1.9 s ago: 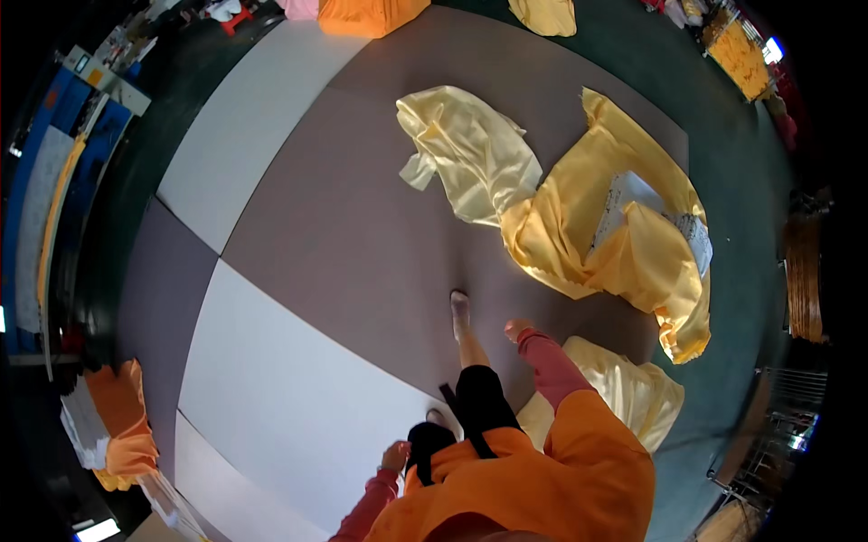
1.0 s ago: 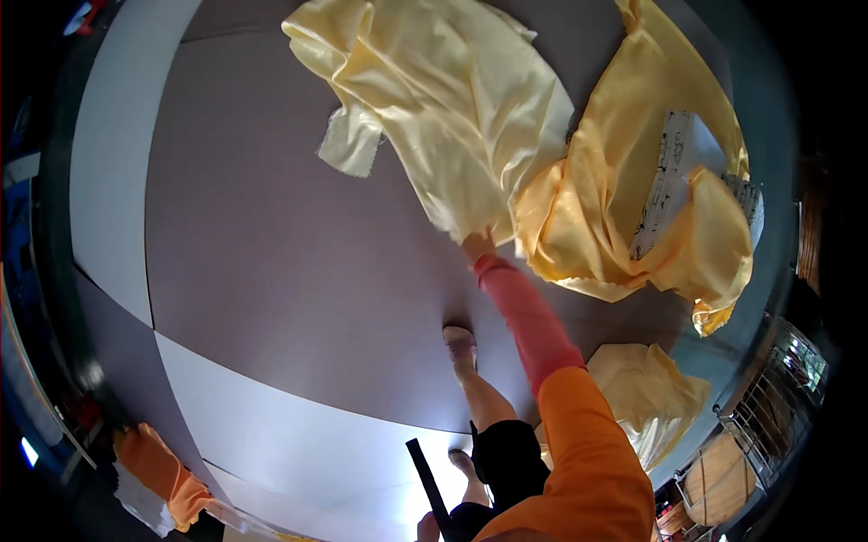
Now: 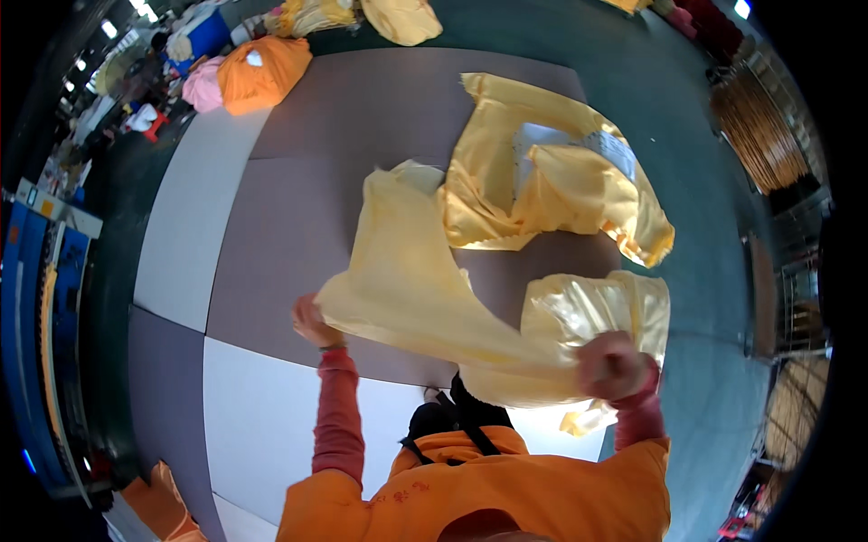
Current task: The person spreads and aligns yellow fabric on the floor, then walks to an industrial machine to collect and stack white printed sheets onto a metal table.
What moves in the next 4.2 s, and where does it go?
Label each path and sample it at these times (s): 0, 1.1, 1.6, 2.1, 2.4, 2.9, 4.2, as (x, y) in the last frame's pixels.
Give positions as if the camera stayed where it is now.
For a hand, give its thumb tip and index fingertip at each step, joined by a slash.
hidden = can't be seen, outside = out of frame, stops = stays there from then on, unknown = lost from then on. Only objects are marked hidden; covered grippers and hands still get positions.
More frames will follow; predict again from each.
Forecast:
pale yellow satin cloth: (414, 291) (775, 245) (779, 378) (681, 402) (614, 383) (613, 359) hidden

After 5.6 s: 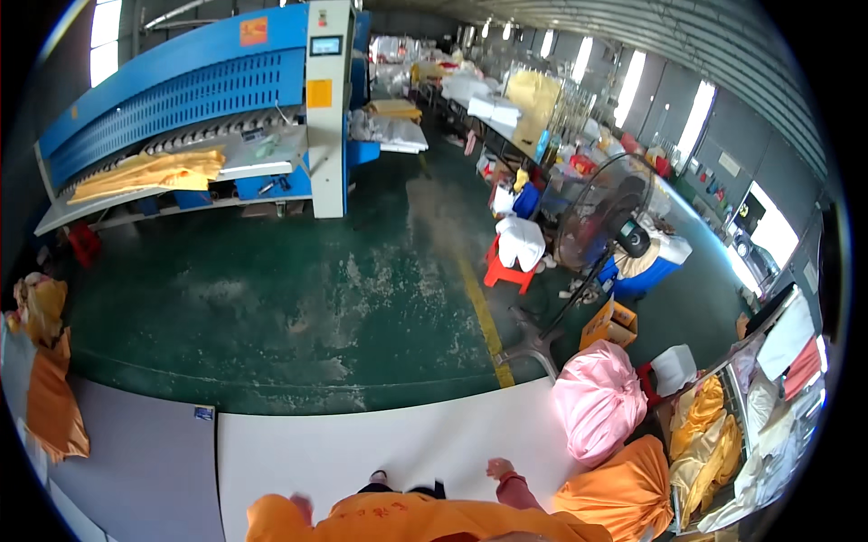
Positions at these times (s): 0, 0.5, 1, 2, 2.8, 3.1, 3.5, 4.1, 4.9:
folded white sheet with blue print: (404, 134) (404, 134) (404, 134) (404, 134) (375, 134) (400, 116) (428, 105) (460, 149) (460, 132)
tied stack of white linens: (494, 110) (494, 110) (494, 110) (494, 110) (494, 110) (494, 110) (494, 110) (494, 110) (446, 129)
left hand: (317, 493)/(313, 490) (340, 349)/(340, 350) (332, 296)/(331, 298) (375, 178)/(375, 186) (370, 141)/(370, 143) (399, 111)/(396, 111) (405, 104)/(403, 106) (434, 153)/(433, 155) (426, 125)/(427, 119)
right hand: (489, 468)/(486, 466) (461, 414)/(462, 415) (439, 272)/(438, 274) (451, 198)/(450, 197) (428, 169)/(427, 170) (412, 138)/(406, 150) (445, 131)/(445, 131) (484, 166)/(491, 167) (458, 131)/(455, 137)

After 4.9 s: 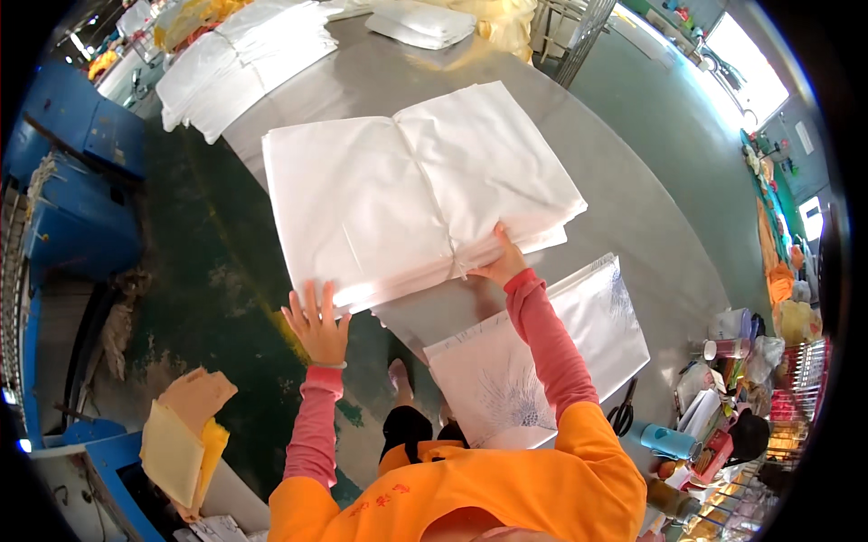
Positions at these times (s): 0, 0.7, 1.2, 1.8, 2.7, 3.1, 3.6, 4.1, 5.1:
folded white sheet with blue print: (529, 359) (529, 359) (550, 343) (461, 250) (420, 272) (420, 272) (420, 272) hidden hidden
tied stack of white linens: (420, 190) (339, 117) (324, 114) stops
folded white floral sheet: outside outside outside outside outside outside outside (328, 344) (434, 251)
left hand: (348, 316)/(328, 288) (290, 224)/(272, 193) (439, 359)/(429, 331) (334, 304)/(323, 292) outside outside outside (246, 472)/(242, 455) (307, 503)/(311, 500)
right hand: (502, 227)/(487, 232) (396, 164)/(414, 153) (583, 366)/(605, 352) (496, 250)/(515, 230) (418, 441)/(413, 434) (318, 518)/(318, 507) (330, 522)/(333, 516) (507, 278)/(509, 261) (350, 440)/(345, 427)

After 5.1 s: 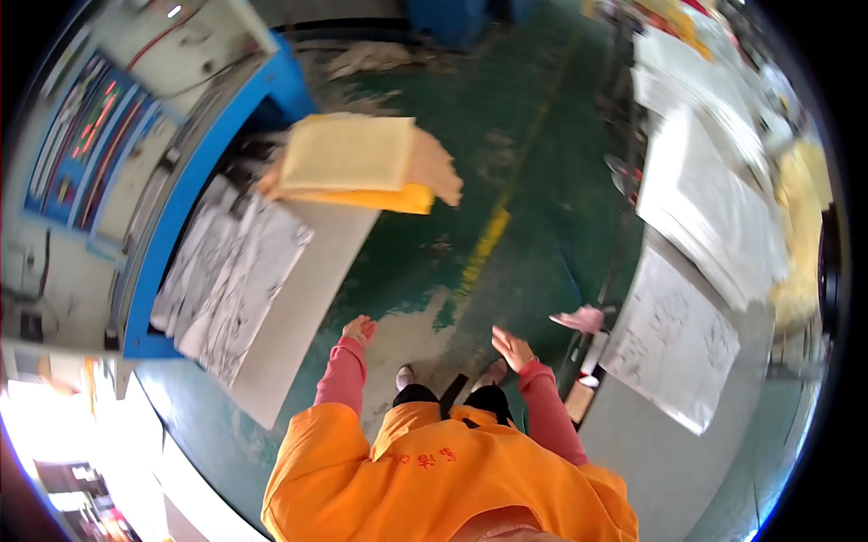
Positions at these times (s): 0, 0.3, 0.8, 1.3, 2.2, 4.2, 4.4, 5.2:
folded white floral sheet: (255, 285) (255, 285) (290, 330) (379, 398) (625, 471) (635, 474) stops
folded white floral sheet: (201, 264) (201, 264) (201, 264) (201, 264) (201, 264) (439, 358) (664, 349) (684, 330)
left hand: (359, 318)/(364, 320) (298, 337)/(293, 332) (315, 367)/(318, 364) (264, 379)/(268, 377) (450, 406)/(450, 408) (308, 339)/(300, 326) (490, 287)/(487, 276) (403, 321)/(403, 324)
right hand: (499, 343)/(502, 331) (473, 388)/(481, 379) (370, 331)/(374, 334) (476, 383)/(478, 379) (596, 465)/(615, 464) (526, 357)/(530, 350) (691, 408)/(697, 403) (615, 342)/(635, 329)

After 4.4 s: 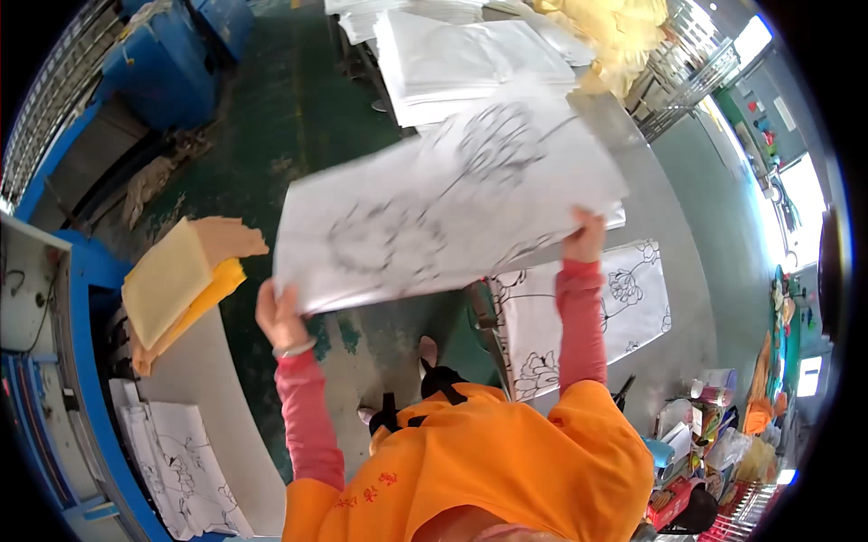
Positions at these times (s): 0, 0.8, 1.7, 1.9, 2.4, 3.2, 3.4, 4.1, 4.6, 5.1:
folded white floral sheet: (448, 203) (510, 172) (511, 191) (511, 191) (511, 191) hidden hidden hidden hidden hidden
folded white floral sheet: (193, 467) (193, 467) (195, 472) (222, 465) (257, 417) (530, 184) (522, 189) (188, 383) stops
left hand: (295, 288)/(291, 282) (313, 364)/(314, 366) (233, 459)/(229, 453) (269, 448)/(264, 444) (302, 507)/(300, 504) (478, 254)/(485, 245) (451, 292)/(459, 281) (325, 432)/(327, 430) (315, 455)/(317, 452) (316, 444)/(319, 442)
right hand: (574, 218)/(573, 210) (469, 233)/(475, 209) (313, 373)/(311, 361) (273, 415)/(283, 401) (314, 381)/(317, 381) (619, 224)/(628, 223) (594, 225)/(607, 225) (157, 425)/(140, 416) unknown

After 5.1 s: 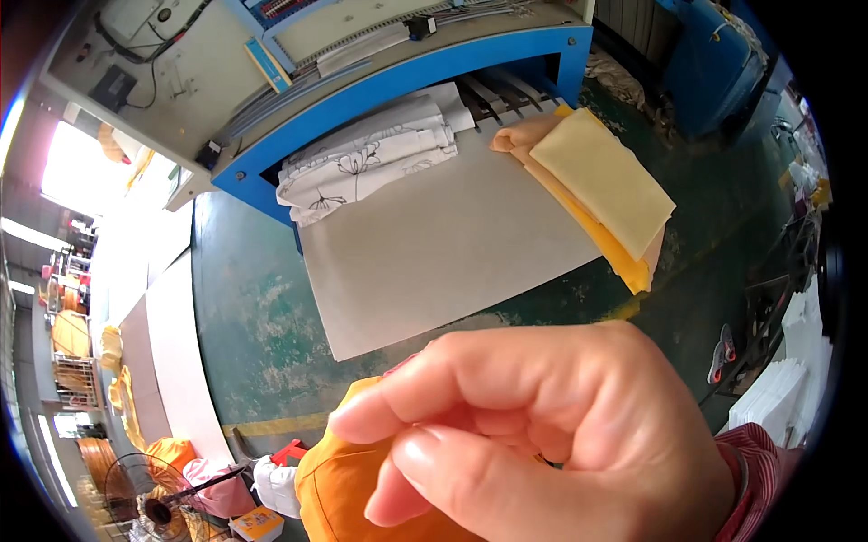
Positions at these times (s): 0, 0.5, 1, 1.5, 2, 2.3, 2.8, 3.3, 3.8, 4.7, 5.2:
folded white floral sheet: (366, 165) (366, 165) (366, 165) (366, 165) (370, 174) (369, 177) (376, 182) (378, 180) (399, 238) (421, 287) (432, 299)
left hand: (448, 351)/(450, 353) (443, 351)/(441, 351) (439, 344)/(439, 342) (401, 255)/(406, 256) (354, 176)/(354, 173) (385, 204)/(393, 199) (386, 199)/(385, 194) (395, 202)/(396, 196) (422, 279)/(425, 278) (349, 333)/(346, 330) (329, 349)/(336, 353)
right hand: (516, 441)/(486, 411) (701, 387)/(666, 380) (548, 409)/(513, 424) (547, 286)/(519, 292) (606, 307)/(600, 301) (600, 312)/(594, 303) (605, 356)/(602, 350) (563, 359)/(560, 354) (528, 341)/(524, 339) (491, 337)/(488, 337) (494, 340)/(492, 343)

